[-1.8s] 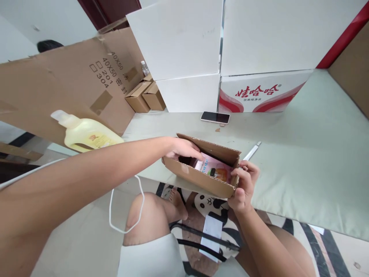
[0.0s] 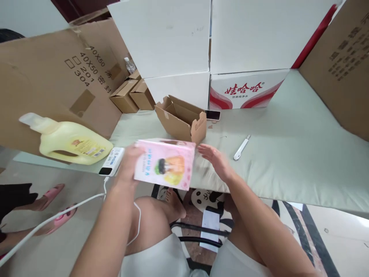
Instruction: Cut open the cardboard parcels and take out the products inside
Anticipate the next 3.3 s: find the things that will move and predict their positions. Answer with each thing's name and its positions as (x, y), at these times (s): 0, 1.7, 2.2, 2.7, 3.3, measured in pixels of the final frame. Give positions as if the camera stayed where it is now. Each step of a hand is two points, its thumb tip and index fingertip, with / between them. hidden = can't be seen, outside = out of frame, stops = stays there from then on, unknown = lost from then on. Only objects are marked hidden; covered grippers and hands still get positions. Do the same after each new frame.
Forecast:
open brown cardboard parcel box: (180, 120) (180, 120) (180, 120) (180, 120) (205, 121)
pink product box: hidden (306, 146) (291, 120) (275, 94) (275, 94)
right hand: (210, 150)/(197, 146) (319, 146)/(313, 148) unknown

